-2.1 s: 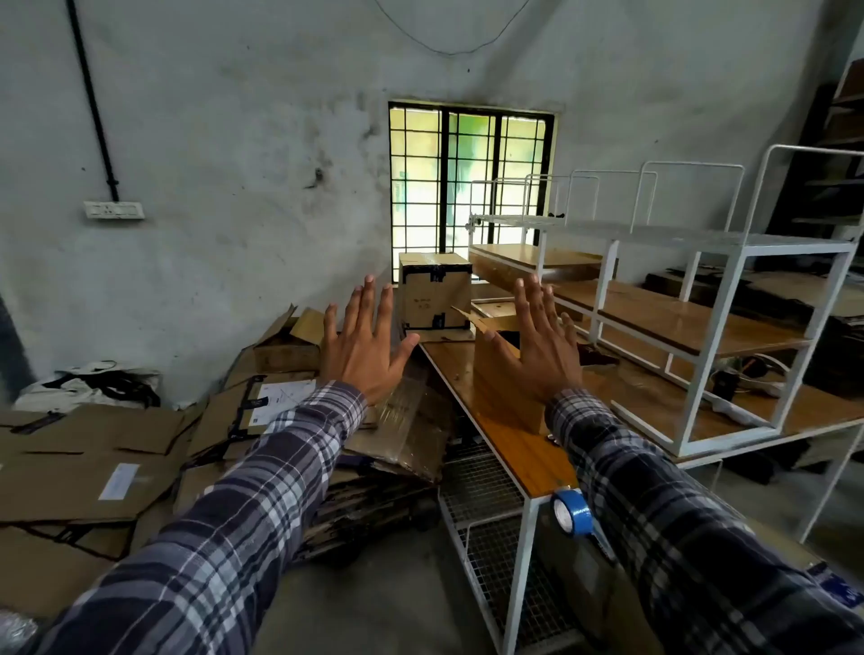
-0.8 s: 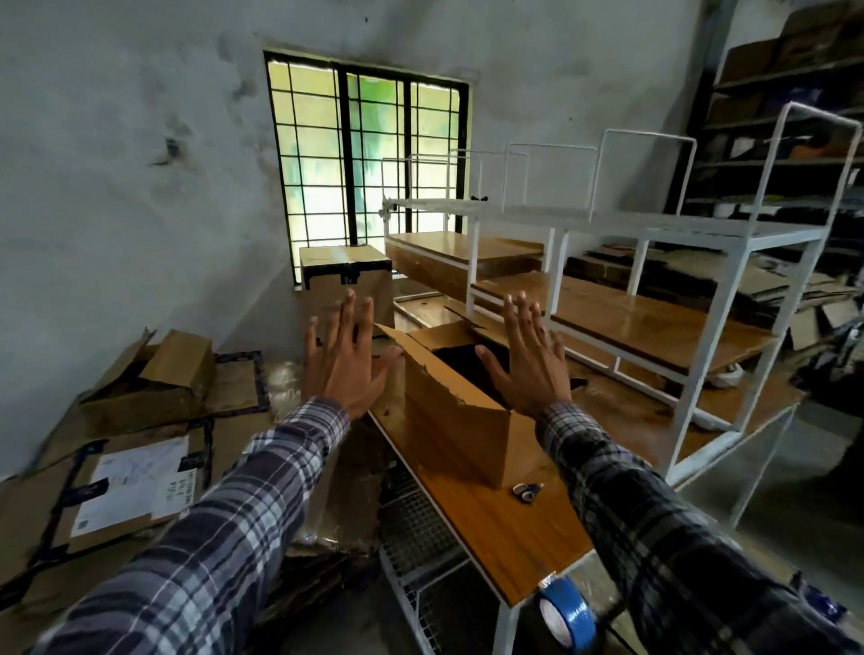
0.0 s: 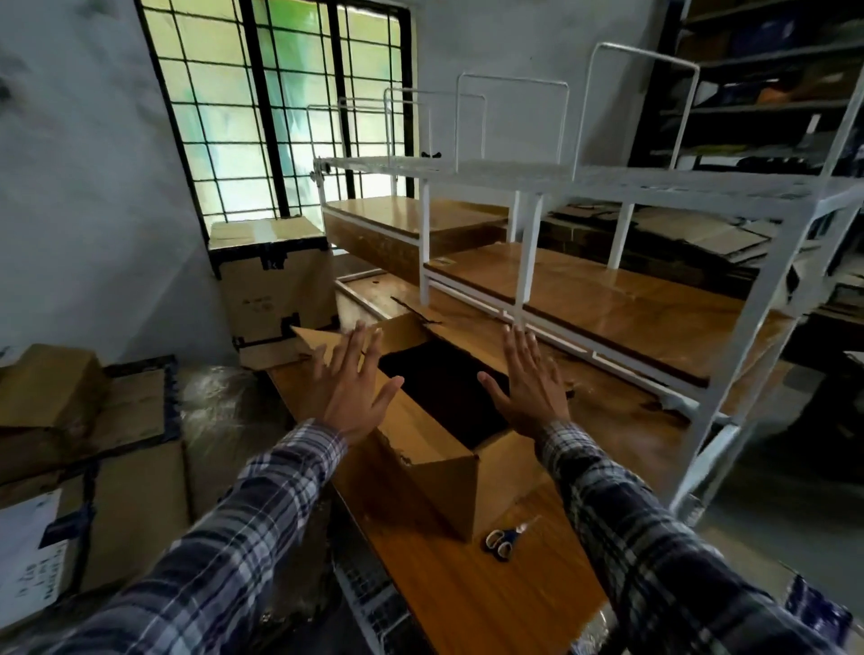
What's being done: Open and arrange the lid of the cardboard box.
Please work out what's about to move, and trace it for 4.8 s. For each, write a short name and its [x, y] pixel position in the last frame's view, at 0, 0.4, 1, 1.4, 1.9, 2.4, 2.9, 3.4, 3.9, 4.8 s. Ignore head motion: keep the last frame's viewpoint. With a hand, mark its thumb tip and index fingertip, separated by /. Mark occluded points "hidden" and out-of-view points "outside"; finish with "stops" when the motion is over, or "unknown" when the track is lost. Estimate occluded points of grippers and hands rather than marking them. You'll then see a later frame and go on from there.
open brown cardboard box: [439, 419] [439, 419] [430, 405] [430, 402] [416, 425] [414, 429] [426, 430] [433, 416] [424, 398] [416, 403]
left hand: [396, 377]/[375, 333] [409, 371]/[399, 334] [397, 476]/[412, 426] [367, 440]/[412, 423] [401, 422]/[424, 421] [409, 417]/[410, 404] [373, 392]/[376, 371] [357, 365]/[376, 352] [338, 328]/[357, 318] [322, 352]/[323, 349]
right hand: [483, 372]/[509, 327] [491, 377]/[519, 339] [474, 438]/[484, 438] [474, 440]/[480, 440] [469, 447]/[497, 435] [467, 413]/[505, 409] [467, 421]/[511, 403] [447, 424]/[493, 381] [438, 401]/[482, 357] [431, 384]/[471, 340]

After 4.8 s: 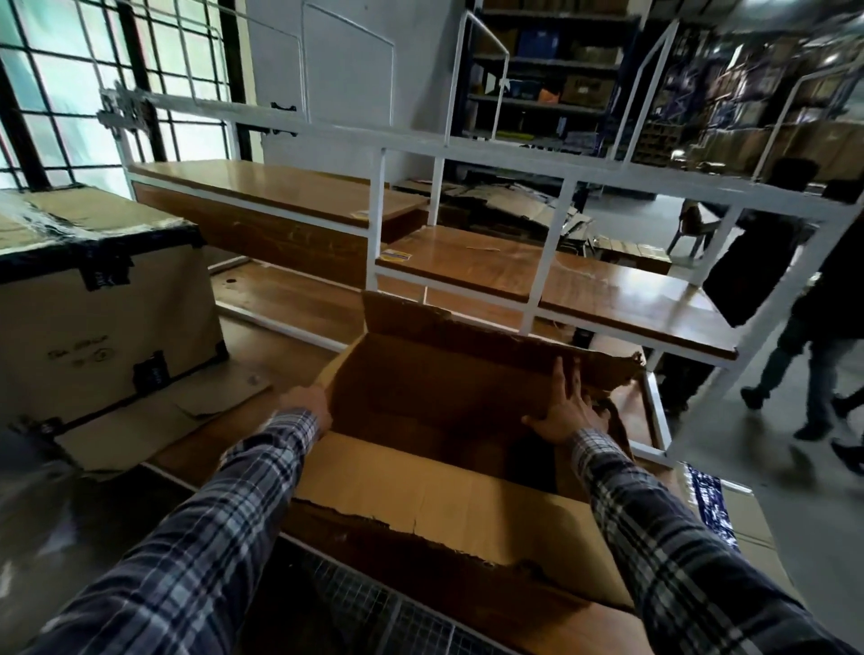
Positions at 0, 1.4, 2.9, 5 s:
open brown cardboard box: [445, 439] [449, 472] [485, 438] [490, 423]
left hand: [322, 414]/[312, 407] [317, 411]/[333, 394] [381, 376]/[374, 373] [603, 442]/[573, 446]
right hand: [523, 419]/[561, 357] [571, 412]/[568, 403] [589, 395]/[610, 360] [650, 450]/[666, 426]

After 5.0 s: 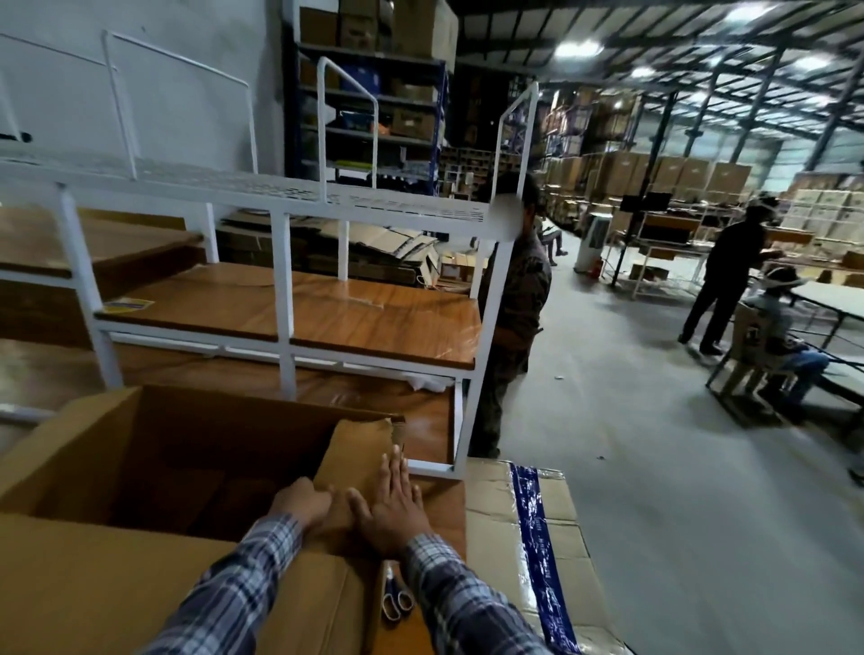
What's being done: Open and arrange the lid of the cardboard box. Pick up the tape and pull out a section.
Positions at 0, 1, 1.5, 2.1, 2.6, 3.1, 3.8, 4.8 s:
open brown cardboard box: [203, 493] [273, 529] [284, 524] [280, 531] [356, 515] [349, 519] stops
left hand: [332, 485]/[310, 495] [319, 452]/[314, 452] [320, 448]/[318, 447] [313, 486]/[299, 463] [414, 588]/[409, 545] outside outside outside
right hand: [351, 489]/[387, 454] [401, 440]/[395, 428] [455, 499]/[436, 472] [481, 548]/[459, 524] [461, 635]/[461, 632] outside outside outside

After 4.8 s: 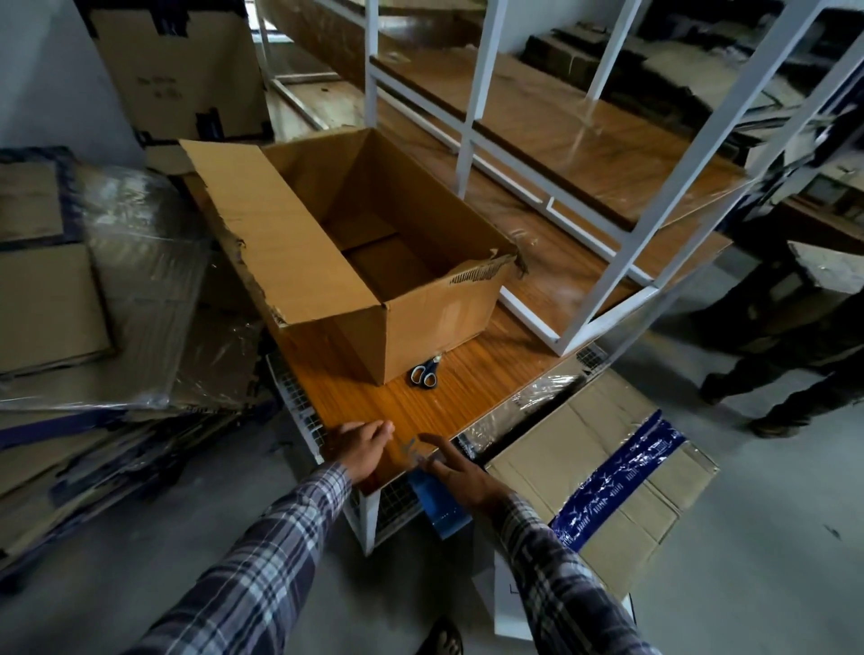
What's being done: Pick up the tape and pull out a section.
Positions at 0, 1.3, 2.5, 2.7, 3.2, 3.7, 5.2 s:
blue tape roll: [440, 500] [465, 500] [474, 464] [462, 455] [484, 497] [500, 548] [509, 539]
left hand: [391, 417]/[394, 439] [466, 372]/[461, 378] [494, 304]/[484, 307] [511, 299]/[499, 303] [465, 299]/[456, 302] [418, 401]/[410, 408] [431, 380]/[422, 376]
right hand: [422, 456]/[417, 436] [462, 467]/[454, 472] [479, 443]/[471, 435] [456, 466]/[464, 422] [470, 472]/[482, 485] [483, 527]/[497, 539] [494, 510]/[498, 494]

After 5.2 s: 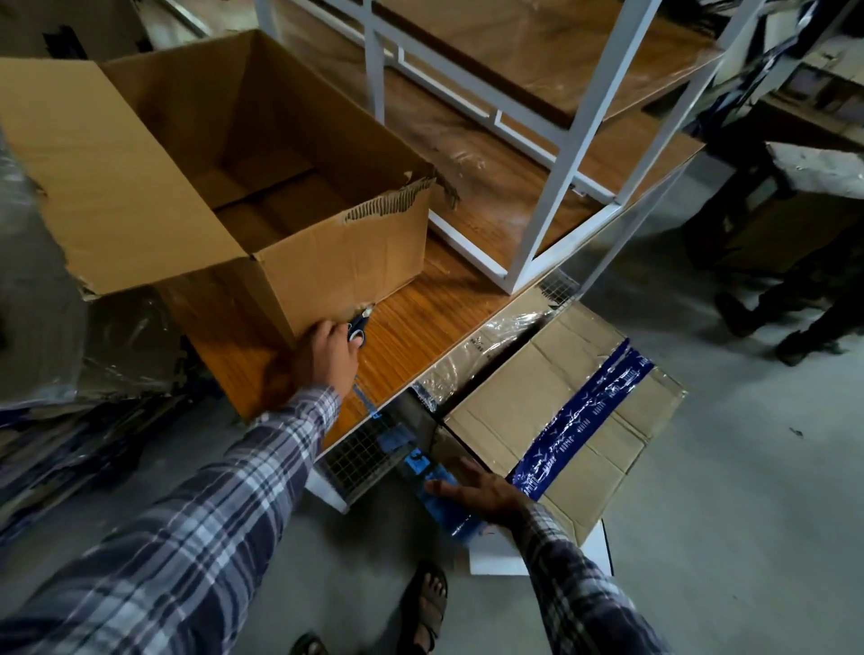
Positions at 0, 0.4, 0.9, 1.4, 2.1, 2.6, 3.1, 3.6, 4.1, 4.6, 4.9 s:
blue tape roll: [450, 506] [450, 507] [451, 511] [448, 513] [451, 517] [493, 533] [462, 489] [449, 456] [457, 415] [446, 412] [443, 411]
black-handled scissors: [358, 325] [365, 315] [328, 413] [309, 500] [333, 473] [270, 481] [266, 389] [257, 393] stops
left hand: [355, 339]/[346, 335] [351, 340]/[350, 336] [336, 434]/[321, 434] [320, 512]/[314, 509] [340, 490]/[327, 489] [278, 500]/[262, 495] [242, 398]/[244, 404] [410, 367]/[417, 367] [418, 346]/[417, 335] [410, 345]/[415, 321] [414, 354]/[401, 305]
right hand: [428, 480]/[440, 457] [426, 482]/[429, 447] [420, 482]/[417, 453] [419, 484]/[415, 479] [422, 479]/[415, 469] [474, 506]/[468, 490] [443, 451]/[432, 410] [428, 423]/[414, 382] [443, 379]/[439, 383] [433, 376]/[433, 391] [431, 379]/[429, 387]

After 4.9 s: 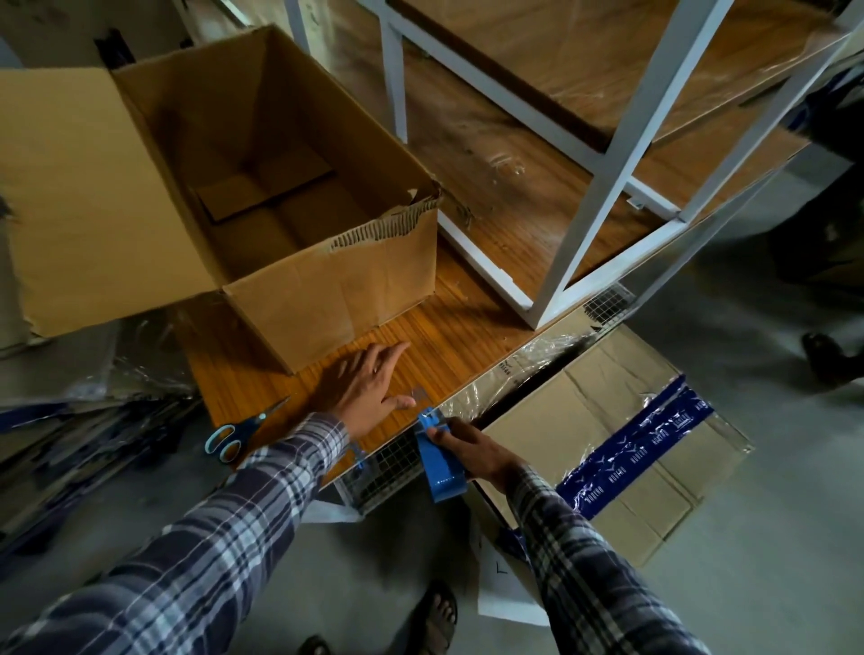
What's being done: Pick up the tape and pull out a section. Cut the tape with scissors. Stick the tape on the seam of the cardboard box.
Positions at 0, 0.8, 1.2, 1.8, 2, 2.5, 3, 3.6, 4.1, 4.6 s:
blue tape roll: [441, 465] [440, 450] [439, 443] stops
strip of clear tape with blue marks: [358, 456] [358, 456] [350, 446] [321, 460] [276, 465] [178, 568] [181, 531] [245, 415] [305, 339] [332, 277]
left hand: [414, 396]/[404, 339] [275, 450]/[270, 415] [237, 482]/[239, 442] [224, 463]/[233, 435] [181, 441]/[224, 428] [168, 451]/[281, 510] [170, 507]/[262, 503] [193, 428]/[232, 383] [240, 339]/[236, 305] [269, 278]/[272, 269]
right hand: [429, 429]/[431, 431] [391, 442]/[409, 432] [360, 486]/[358, 496] [342, 455]/[336, 477] [278, 436]/[275, 458] [204, 512]/[162, 565] [165, 485]/[84, 548] [293, 387]/[274, 426] [385, 335]/[382, 339] [400, 276]/[402, 270]

